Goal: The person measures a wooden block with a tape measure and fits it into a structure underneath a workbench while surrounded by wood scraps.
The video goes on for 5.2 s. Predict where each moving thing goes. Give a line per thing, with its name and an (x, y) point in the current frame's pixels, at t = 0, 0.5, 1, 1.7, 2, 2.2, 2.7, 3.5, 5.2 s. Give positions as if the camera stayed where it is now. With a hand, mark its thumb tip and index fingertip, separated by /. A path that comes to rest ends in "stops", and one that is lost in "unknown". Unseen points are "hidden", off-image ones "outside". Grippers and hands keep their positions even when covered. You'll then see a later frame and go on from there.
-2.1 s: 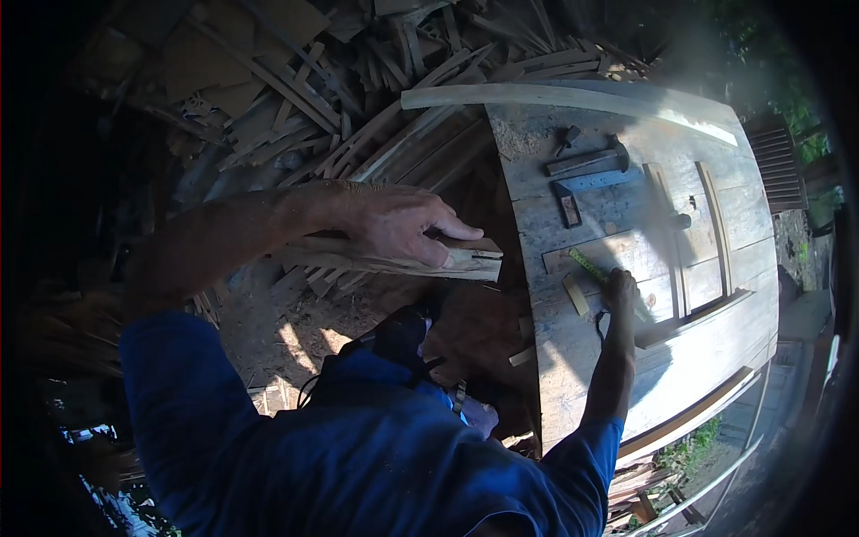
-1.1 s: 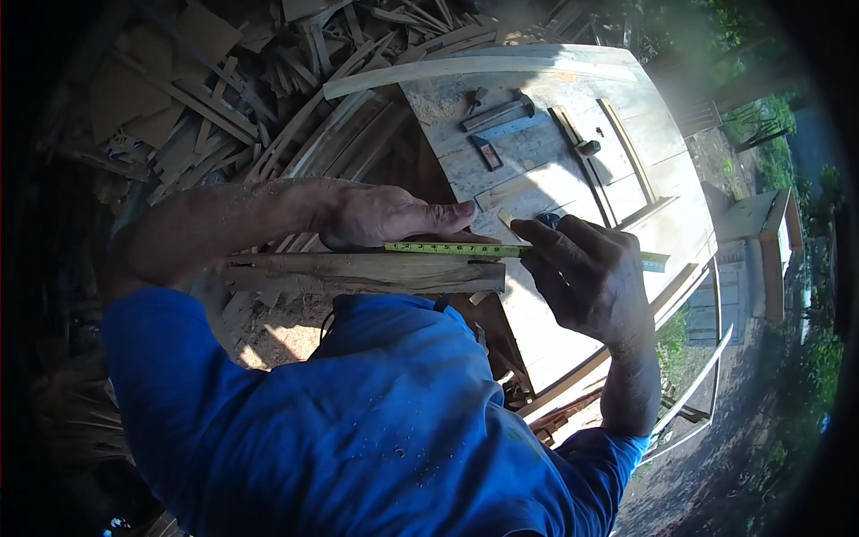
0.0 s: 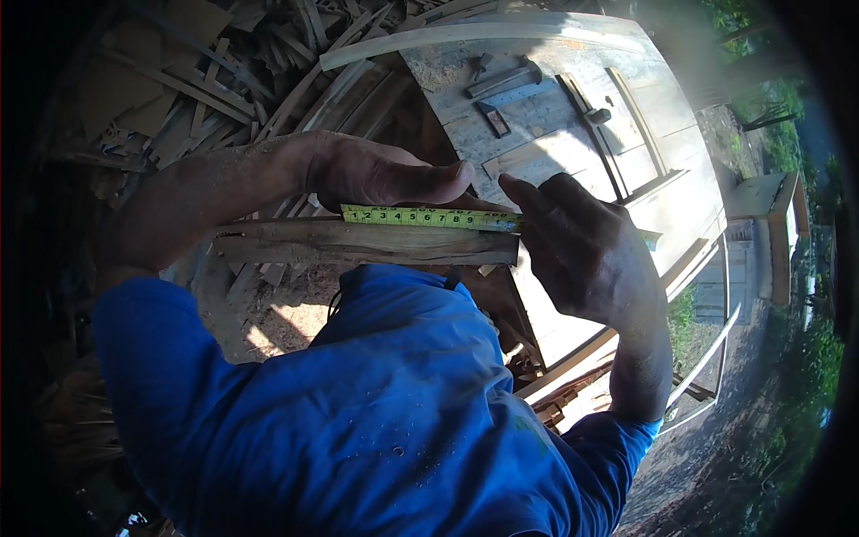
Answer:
rough wooden block: (369, 242) (367, 238) (366, 235) (370, 223) (369, 223) (366, 220) (366, 205) (376, 214) (376, 221)
yellow measuring tape strip: (507, 223) (500, 218) (495, 213) (499, 206) (502, 205) (499, 201) (505, 192) (508, 199) (504, 209)
left hand: (457, 163)/(467, 213) (451, 162)/(468, 213) (472, 205)/(456, 208) (480, 193)/(467, 218) (462, 185)/(400, 198) (456, 182)/(441, 205) (454, 164)/(447, 178) (476, 151)/(469, 188) (465, 173)/(460, 211)
right hand: (530, 249)/(510, 181) (534, 229)/(502, 176) (532, 227)/(507, 174) (533, 222)/(510, 172) (533, 220)/(509, 171) (535, 218)/(507, 169) (543, 209)/(513, 163) (543, 217)/(512, 172) (531, 219)/(504, 184)

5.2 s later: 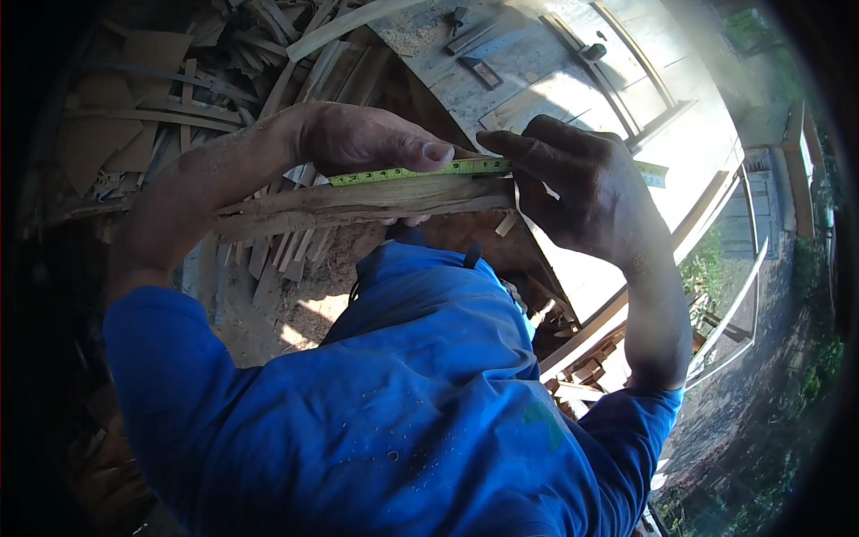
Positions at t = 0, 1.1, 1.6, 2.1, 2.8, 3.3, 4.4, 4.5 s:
rough wooden block: (366, 203) (474, 99) (471, 90) stops
yellow measuring tape strip: (499, 165) (595, 245) stops
short pale wooden wedge: (507, 224) (507, 224) (505, 211) (503, 216) (592, 293) (592, 293) (592, 293) (603, 289)
left hand: (437, 132)/(451, 176) (500, 147)/(527, 136) (488, 171)/(486, 164) (491, 183)/(499, 182) (480, 182)/(491, 177) (504, 203)/(513, 202) (469, 181)/(482, 175) (479, 189)/(488, 181)
right hand: (530, 172)/(489, 137) (492, 241)/(498, 248) (495, 205)/(486, 219) (493, 218)/(487, 233) (570, 309)/(572, 320) (450, 173)/(457, 176) (585, 287)/(602, 299) (589, 291)/(602, 299)

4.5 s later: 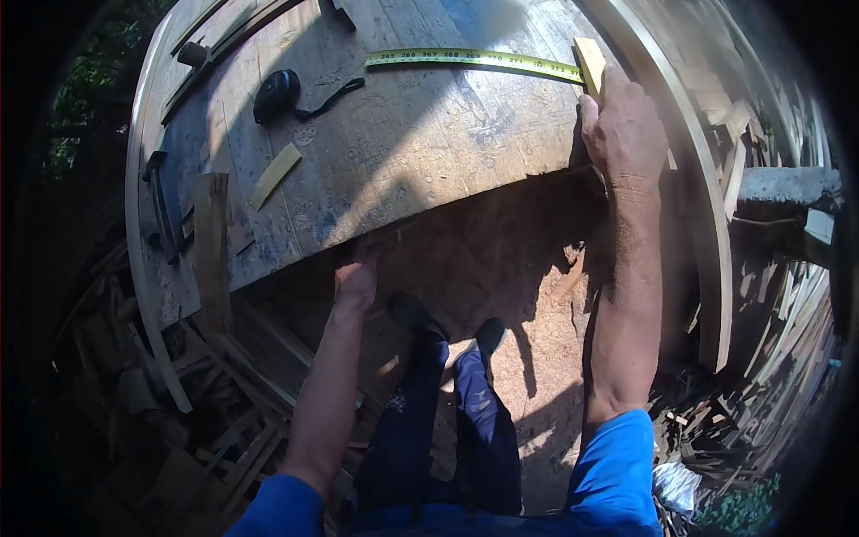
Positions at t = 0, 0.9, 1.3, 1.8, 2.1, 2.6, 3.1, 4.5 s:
rough wooden block: (212, 252) (212, 252) (212, 252) (212, 252) (212, 252) (212, 252) (212, 252) (229, 245)
yellow measuring tape strip: (476, 58) (476, 58) (476, 58) (476, 58) (476, 58) (476, 58) (476, 58) (440, 53)
short pale wooden wedge: (593, 75) (386, 250) (385, 240) (397, 258) (396, 262) (394, 257) (388, 254) (409, 258)
left hand: (374, 248)/(369, 228) (357, 233)/(360, 216) (363, 235)/(368, 216) (359, 239)/(353, 215) (359, 237)/(357, 216) (355, 234)/(355, 221) (354, 233)/(349, 208) (240, 278)/(210, 268)
right hand: (594, 104)/(616, 82) (396, 285)/(407, 254) (392, 267)/(403, 233) (461, 275)/(466, 247) (468, 262)/(470, 240) (466, 256)/(452, 235) (479, 255)/(458, 231) (461, 104)/(467, 58)

